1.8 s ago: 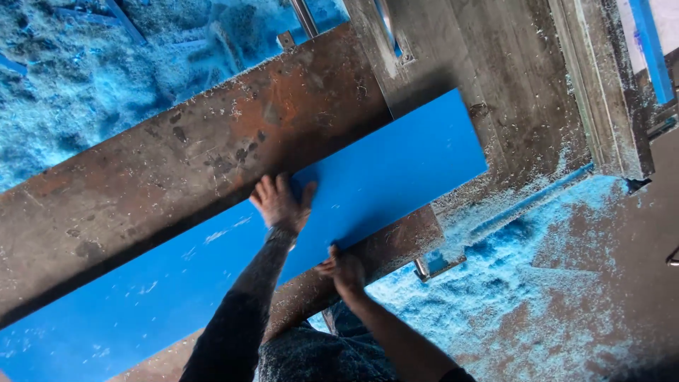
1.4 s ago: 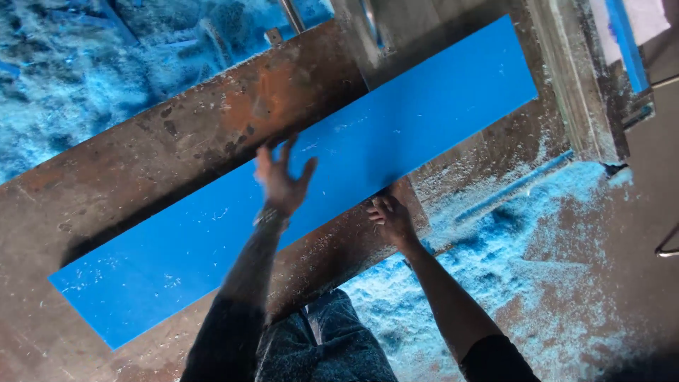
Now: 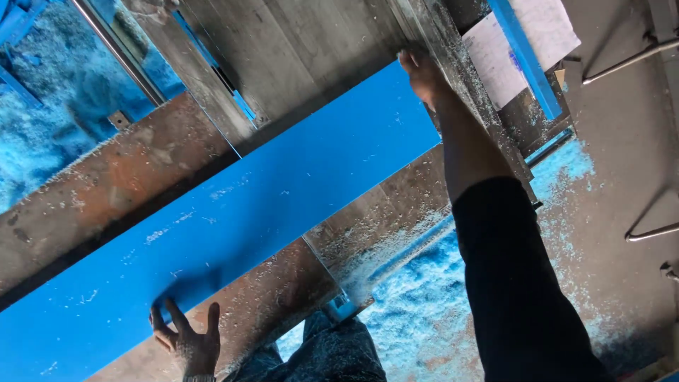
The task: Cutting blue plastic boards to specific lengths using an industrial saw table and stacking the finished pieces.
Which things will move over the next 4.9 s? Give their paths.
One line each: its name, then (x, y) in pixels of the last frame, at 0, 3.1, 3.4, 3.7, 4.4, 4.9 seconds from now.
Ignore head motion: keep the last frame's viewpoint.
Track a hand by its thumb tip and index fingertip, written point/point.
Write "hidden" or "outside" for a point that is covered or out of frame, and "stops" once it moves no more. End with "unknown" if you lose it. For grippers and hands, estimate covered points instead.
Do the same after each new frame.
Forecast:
long blue plastic board: (223, 225) (275, 222) (268, 213) (299, 193) (290, 174) (305, 173)
right hand: (403, 54)/(401, 55) (462, 146)/(475, 161) (477, 147)/(470, 159) (480, 198)/(474, 204) (445, 172)/(443, 132) (462, 160)/(466, 101)

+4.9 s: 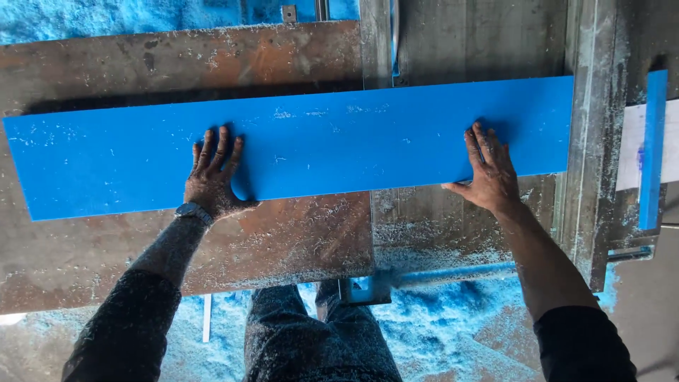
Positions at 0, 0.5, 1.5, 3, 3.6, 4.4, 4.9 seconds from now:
long blue plastic board: (302, 145) (309, 132) (315, 121) (319, 119) (314, 113) (321, 95) (322, 90)
rusty sliding saw table: (175, 170) (175, 170) (175, 170) (206, 133) (207, 122) (235, 106) (240, 101)
left hand: (254, 202)/(241, 138) (252, 187)/(242, 122) (253, 180)/(244, 109) (267, 176)/(250, 108) (260, 168)/(246, 100) (262, 160)/(241, 86) (253, 158)/(241, 80)
right hand: (443, 183)/(464, 133) (492, 142)/(493, 149) (453, 172)/(488, 124) (460, 159)/(494, 113) (459, 152)/(494, 105) (458, 140)/(502, 89) (460, 139)/(507, 87)

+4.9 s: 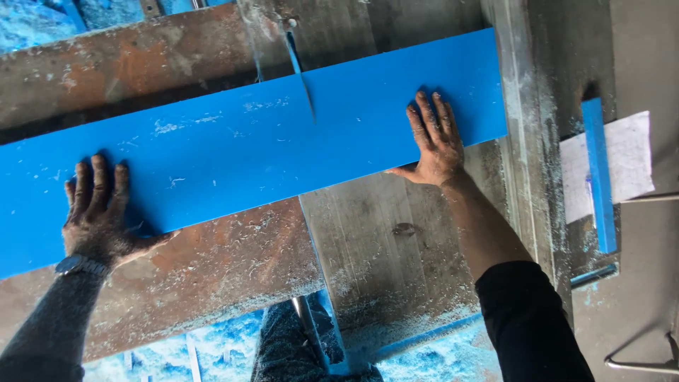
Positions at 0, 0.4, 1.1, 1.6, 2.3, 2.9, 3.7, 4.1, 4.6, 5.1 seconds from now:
long blue plastic board: (217, 153) (213, 158) (207, 146) (133, 197) (109, 285) (142, 324) (353, 247) (353, 225) (354, 219) (355, 215)
short blue plastic slab: hidden hidden (406, 86) (399, 22) hidden hidden (74, 220) stops
rusty sliding saw table: (138, 180) (115, 193) (123, 191) (140, 187) (90, 285) (102, 332) (177, 296) stops
left hand: (163, 237)/(122, 166) (178, 237)/(132, 171) (167, 225)/(122, 159) (159, 261)/(113, 204) (160, 278)/(125, 252) (204, 271)/(174, 253) (226, 305)/(185, 308) (224, 273)/(178, 274) (222, 268)/(178, 267) (222, 265)/(179, 265)
right hand: (380, 167)/(407, 109) (384, 160)/(406, 102) (382, 147)/(401, 87) (395, 67)/(403, 23) (319, 332)/(323, 329) (232, 324)/(227, 338) (413, 269)/(398, 280) (413, 243)/(396, 258) (412, 240)/(395, 257) (417, 236)/(401, 253)

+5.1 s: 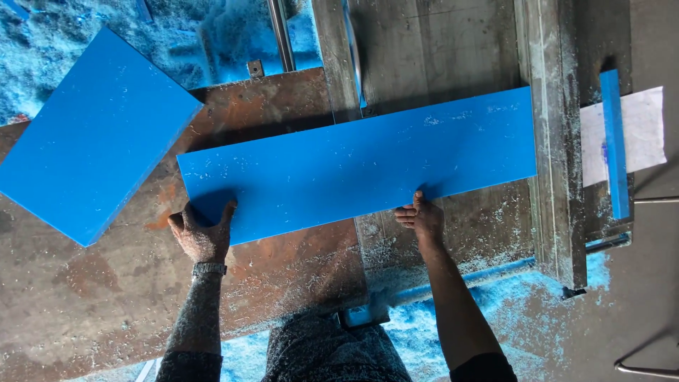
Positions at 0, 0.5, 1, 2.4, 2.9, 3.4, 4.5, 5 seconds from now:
long blue plastic board: (366, 166) (377, 172) (379, 174) (371, 174) (378, 170) (377, 165) (363, 147) (362, 136)
short blue plastic slab: (98, 136) (98, 136) (97, 156) (138, 187) stops
rusty sliding saw table: (180, 225) (180, 225) (180, 225) (180, 225) (180, 225) (188, 217) (222, 184) (203, 182)
left hand: (237, 205)/(196, 202) (220, 171)/(189, 156) (187, 120)/(149, 87) (282, 235)/(272, 183) (287, 237)/(269, 182) (289, 234)/(266, 176) (279, 212)/(259, 154) (277, 208)/(252, 147)
right hand: (423, 190)/(406, 209) (432, 199)/(447, 203) (442, 201)/(452, 202) (442, 202)/(467, 149) (450, 198)/(476, 148) (452, 195)/(479, 145) (447, 179)/(477, 125) (445, 170)/(475, 114)

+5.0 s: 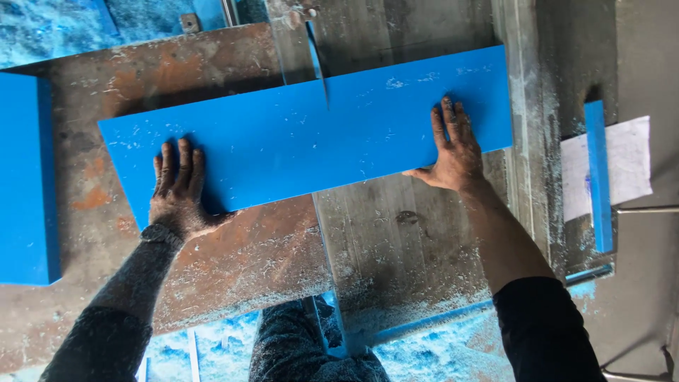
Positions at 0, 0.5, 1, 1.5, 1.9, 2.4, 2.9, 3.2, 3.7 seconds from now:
long blue plastic board: (316, 136) (316, 129) (308, 117) (303, 108) (211, 130) (209, 158) (237, 200) (251, 224) (307, 243)
short blue plastic slab: hidden hidden hidden (400, 76) (398, 58) (407, 30) (162, 187) stops
rusty sliding saw table: (154, 186) (142, 182) (143, 180) (149, 180) (151, 177) (161, 168) (163, 194) (172, 217) (203, 225)
left hand: (233, 211)/(200, 149) (232, 211)/(194, 147) (228, 202)/(188, 139) (229, 190)/(185, 135) (228, 189)/(183, 133) (222, 223)/(182, 175) (244, 273)/(220, 239) (249, 312)/(228, 294) (252, 290)/(233, 283)
right hand: (408, 169)/(431, 111) (407, 158)/(428, 99) (402, 144)/(422, 80) (400, 132)/(419, 66) (397, 111)/(412, 44) (438, 58)/(444, 31) (416, 230)/(425, 209) (338, 233)/(353, 205) (388, 253)/(400, 250)

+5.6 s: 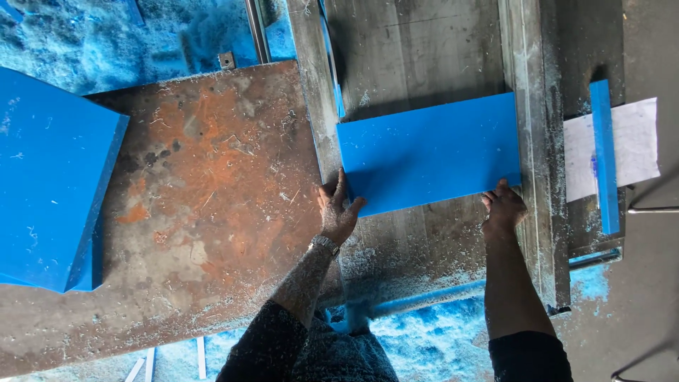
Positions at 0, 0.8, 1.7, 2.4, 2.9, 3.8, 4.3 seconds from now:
long blue plastic board: (430, 154) (428, 147) (419, 147) (421, 141) (421, 135) (396, 137) (435, 125)
rusty sliding saw table: (164, 218) (164, 218) (164, 218) (158, 211) (156, 212) (152, 210) (173, 226)
left hand: (367, 200)/(342, 168) (366, 202)/(340, 165) (341, 209)/(327, 174) (254, 210)/(231, 180) (251, 212)/(229, 182) (244, 228)/(216, 201) (266, 226)/(247, 198)
right hand: (507, 184)/(502, 186) (406, 192)/(432, 147) (403, 201)/(412, 144) (402, 193)/(411, 136) (401, 188)/(412, 130) (382, 185)/(397, 130) (414, 179)/(427, 118)

